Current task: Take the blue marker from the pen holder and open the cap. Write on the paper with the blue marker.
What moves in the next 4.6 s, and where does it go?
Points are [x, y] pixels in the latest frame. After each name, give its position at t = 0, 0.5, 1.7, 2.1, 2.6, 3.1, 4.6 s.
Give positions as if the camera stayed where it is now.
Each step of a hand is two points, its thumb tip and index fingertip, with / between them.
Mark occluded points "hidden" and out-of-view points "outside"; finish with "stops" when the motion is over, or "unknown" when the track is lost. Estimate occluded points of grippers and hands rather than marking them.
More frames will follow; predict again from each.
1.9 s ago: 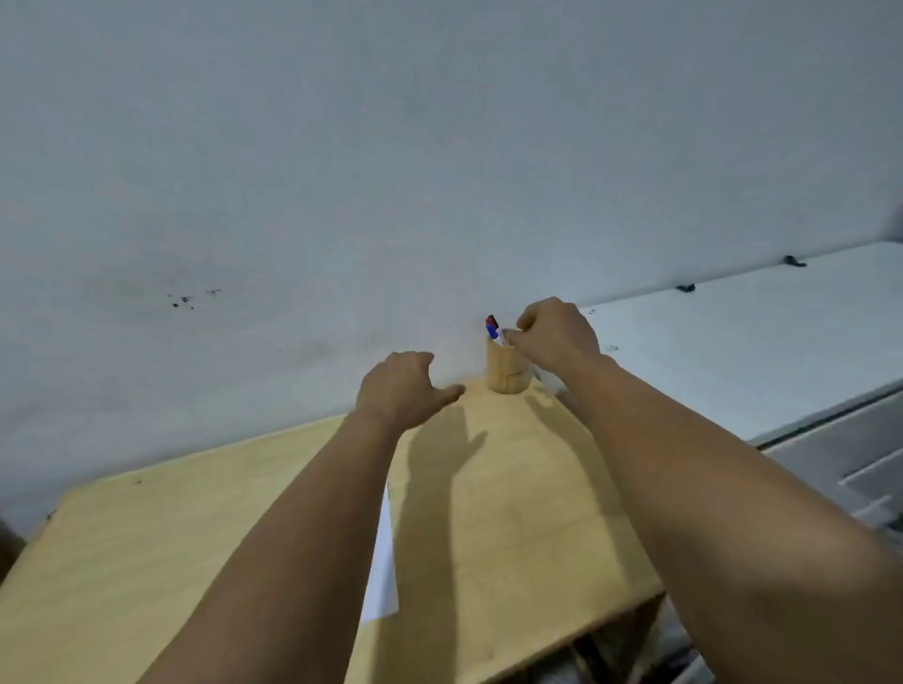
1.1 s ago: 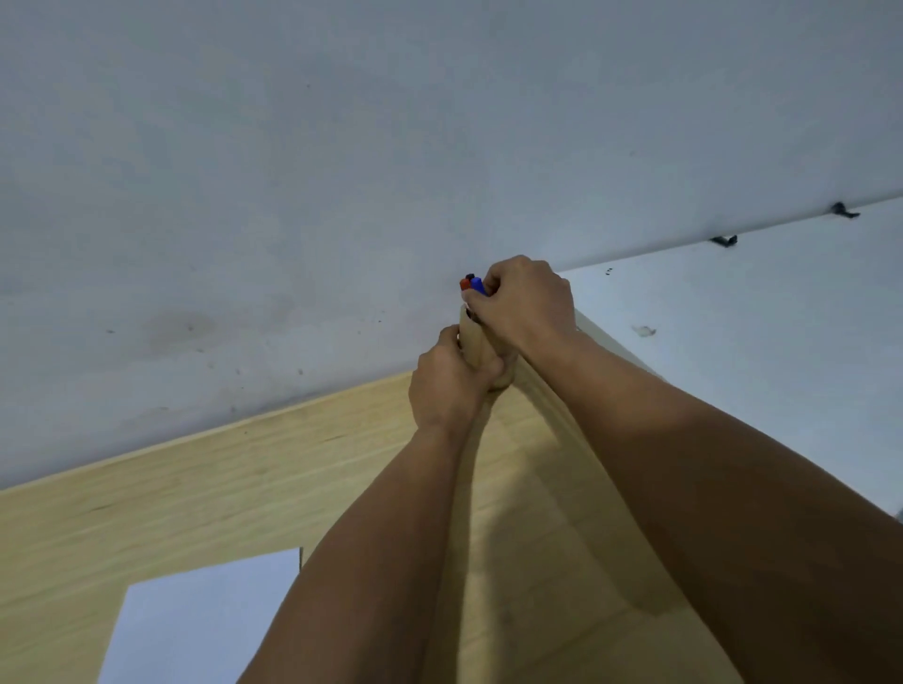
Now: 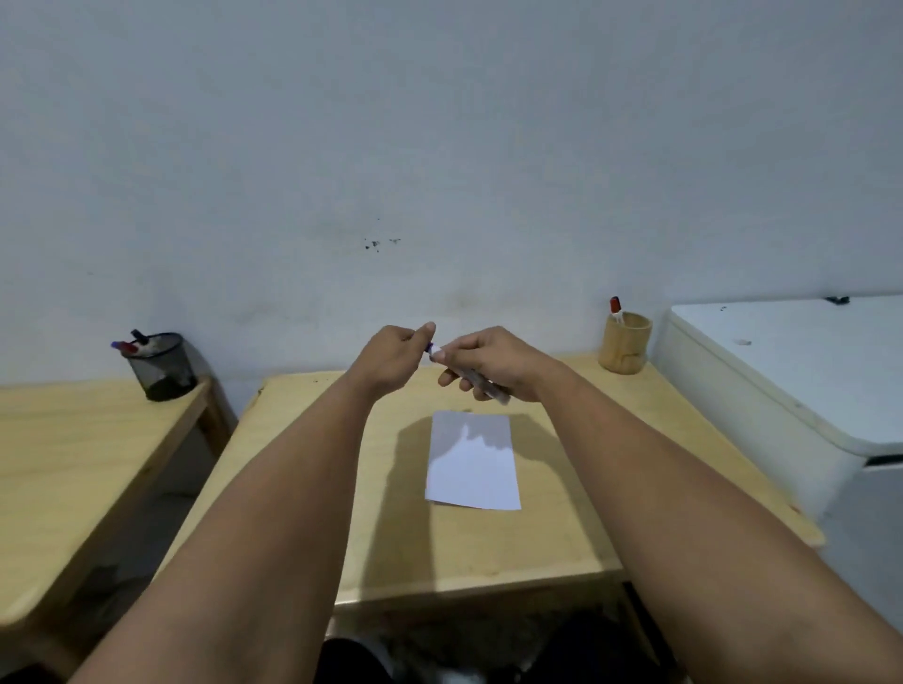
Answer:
blue marker: [471, 377] [488, 387] [512, 382] [467, 429] [479, 403] [466, 396] [461, 399]
blue marker cap: [427, 347] hidden [396, 423] stops
left hand: [432, 323]/[430, 361] [400, 392]/[383, 397] [465, 476]/[453, 449] [453, 480]/[443, 443] [458, 492]/[438, 435] [457, 491]/[439, 433] [460, 498]/[425, 433]
right hand: [436, 357]/[436, 364] [485, 406]/[494, 409] [486, 365]/[487, 380] [459, 428]/[460, 408] [461, 387]/[455, 386] [432, 385]/[440, 405] [438, 406]/[443, 419]

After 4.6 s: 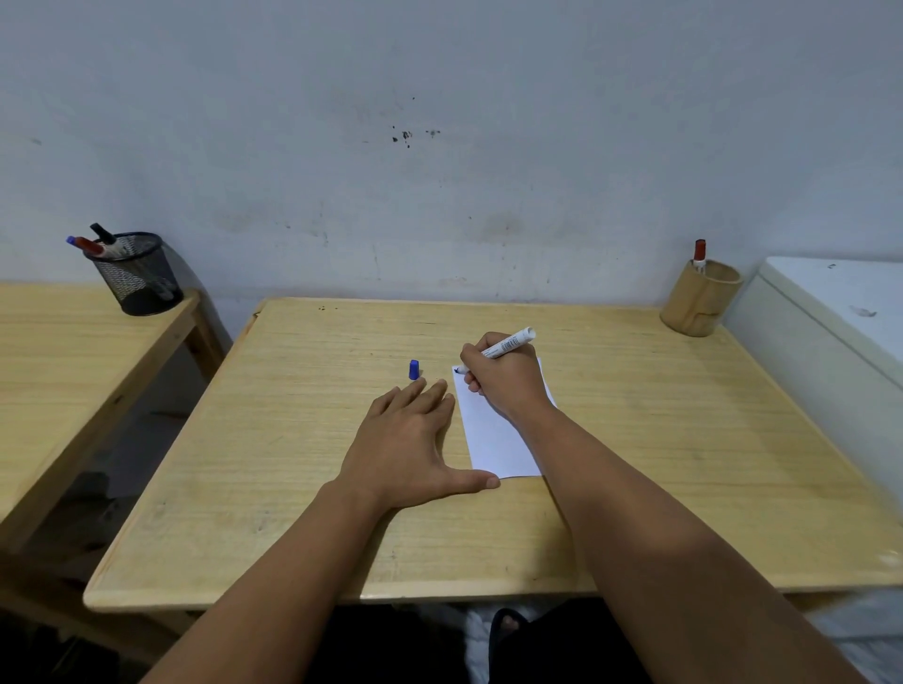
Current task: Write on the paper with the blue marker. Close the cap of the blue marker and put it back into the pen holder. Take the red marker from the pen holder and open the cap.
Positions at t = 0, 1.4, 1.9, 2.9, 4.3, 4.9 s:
blue marker: [498, 350] [494, 320] [572, 329] hidden [716, 268] [716, 268]
blue marker cap: [413, 369] [466, 292] [557, 307] hidden [720, 246] [720, 246]
red marker: [700, 267] [700, 267] [700, 267] [701, 263] [464, 284] [561, 301]
red marker cap: [700, 250] [700, 250] [700, 250] [703, 250] [438, 272] [429, 310]
left hand: [496, 477]/[453, 388] [459, 280]/[464, 277] [554, 289]/[559, 301] [708, 309]/[689, 284] [430, 241]/[424, 293] [428, 348]/[407, 348]
right hand: [470, 355]/[475, 372] [491, 324]/[488, 310] [566, 333]/[567, 321] [691, 251]/[704, 257] [459, 287]/[446, 278] [556, 292]/[542, 273]

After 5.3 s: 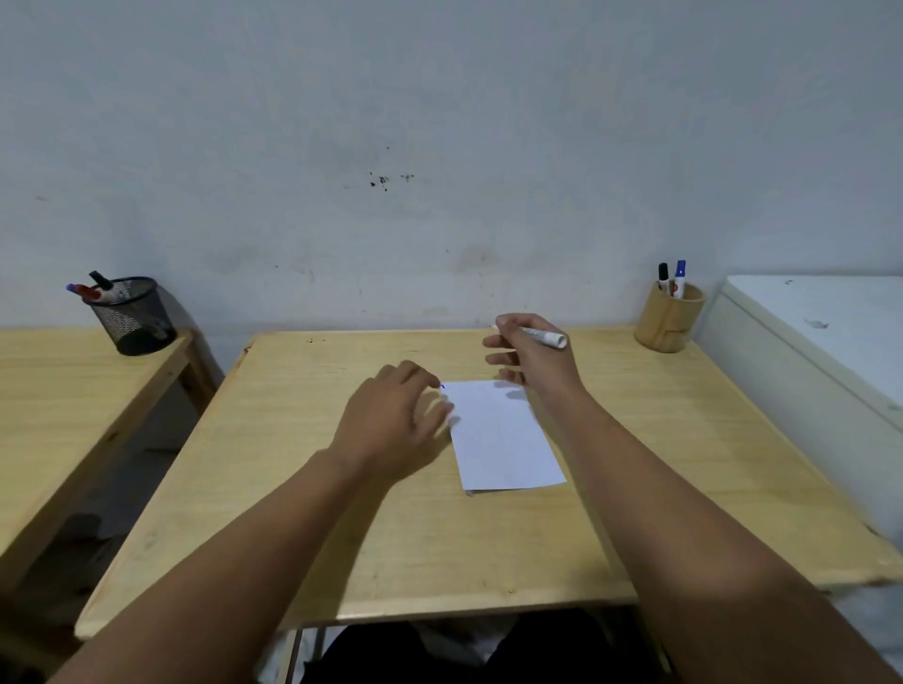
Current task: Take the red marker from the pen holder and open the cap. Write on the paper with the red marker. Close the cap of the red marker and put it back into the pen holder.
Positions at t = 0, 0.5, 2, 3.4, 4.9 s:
red marker: [536, 334] [482, 358] [481, 371] [499, 337] [701, 265]
red marker cap: [404, 358] [401, 380] [401, 380] [449, 312] [709, 243]
left hand: [452, 407]/[438, 388] [474, 475]/[447, 410] [469, 485]/[429, 410] [445, 300]/[447, 304] [694, 327]/[659, 300]
right hand: [501, 321]/[496, 325] [454, 347]/[445, 351] [454, 377]/[459, 395] [496, 347]/[494, 321] [686, 268]/[697, 259]

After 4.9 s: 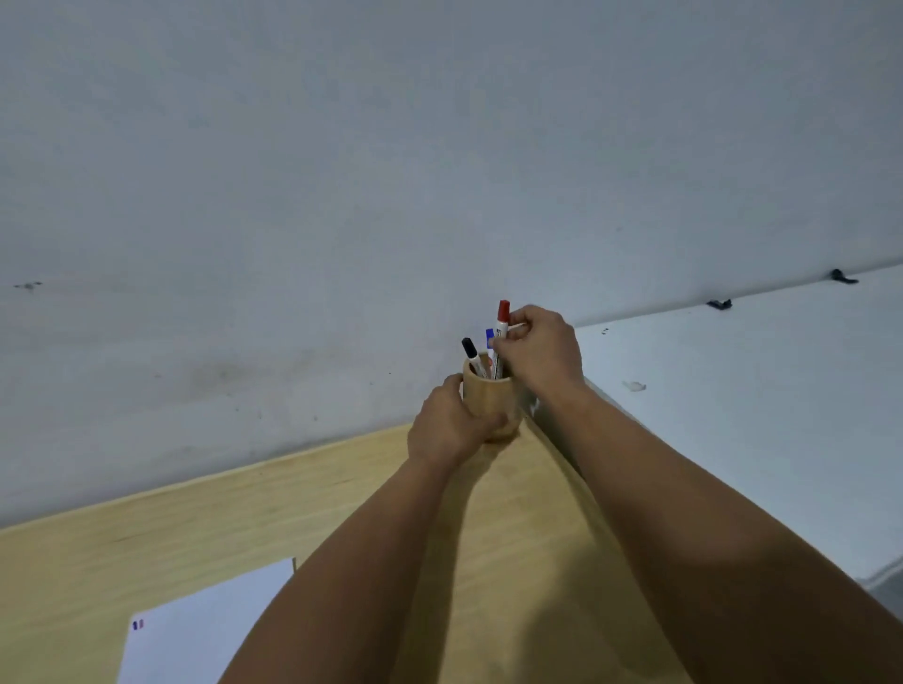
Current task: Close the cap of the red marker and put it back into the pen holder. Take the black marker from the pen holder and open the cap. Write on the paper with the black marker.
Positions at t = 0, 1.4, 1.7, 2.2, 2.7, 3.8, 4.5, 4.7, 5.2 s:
red marker: [501, 338] [477, 364] stops
red marker cap: [504, 310] [475, 342] stops
black marker: [478, 367] [179, 585] [0, 624] [224, 533] [270, 477] [216, 578] [209, 576] [204, 580] [189, 561]
black marker cap: [468, 347] [83, 504] outside [17, 609] [45, 641] [46, 650] stops
left hand: [512, 413]/[473, 381] [35, 445]/[90, 519] outside outside [84, 618]/[36, 619] outside outside/[76, 680] outside/[74, 682] [45, 659]/[56, 604]
right hand: [488, 341]/[497, 329] [92, 541]/[108, 541] outside [217, 537]/[217, 517] [226, 470]/[219, 476] [158, 586]/[190, 619] [154, 593]/[171, 624] [157, 601]/[171, 633] [90, 560]/[142, 596]

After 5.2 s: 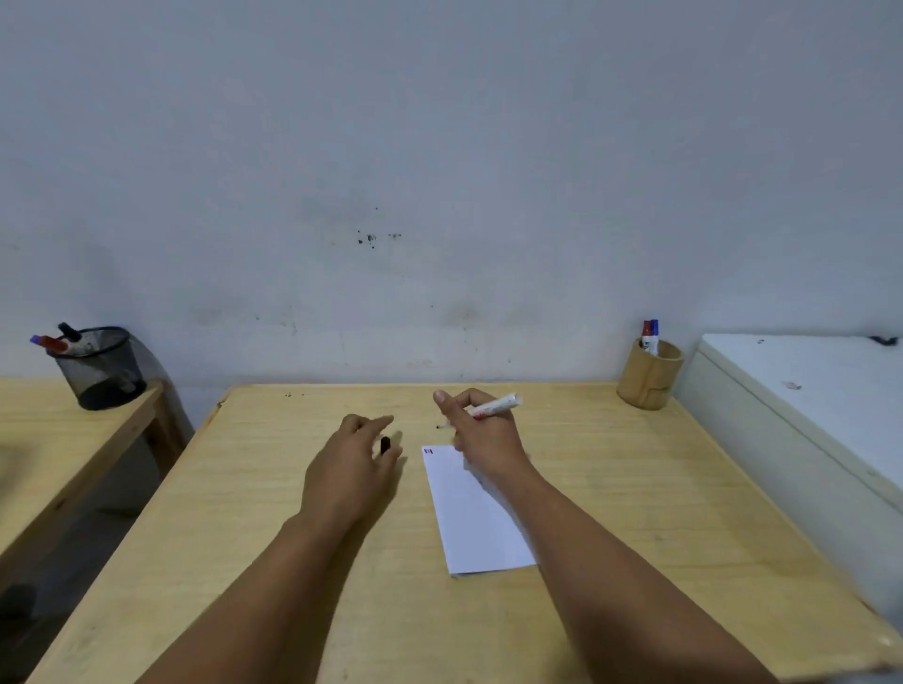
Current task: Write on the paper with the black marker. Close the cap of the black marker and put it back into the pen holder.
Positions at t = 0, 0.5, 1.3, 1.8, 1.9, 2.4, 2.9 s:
black marker: [484, 410] [510, 387] [502, 371] [581, 389] [593, 406] [735, 313] [655, 340]
black marker cap: [385, 444] [400, 386] [464, 341] [557, 371] [574, 385] [760, 267] [657, 318]
left hand: [394, 446]/[390, 421] [395, 380]/[401, 378] [457, 330]/[460, 333] [553, 362]/[553, 362] [566, 383]/[569, 377] [674, 371]/[636, 331] [670, 375]/[644, 347]
right hand: [435, 394]/[451, 425] [498, 369]/[495, 348] [511, 394]/[495, 367] [567, 398]/[573, 386] [582, 418]/[590, 406] [735, 294]/[744, 292] [658, 335]/[662, 325]

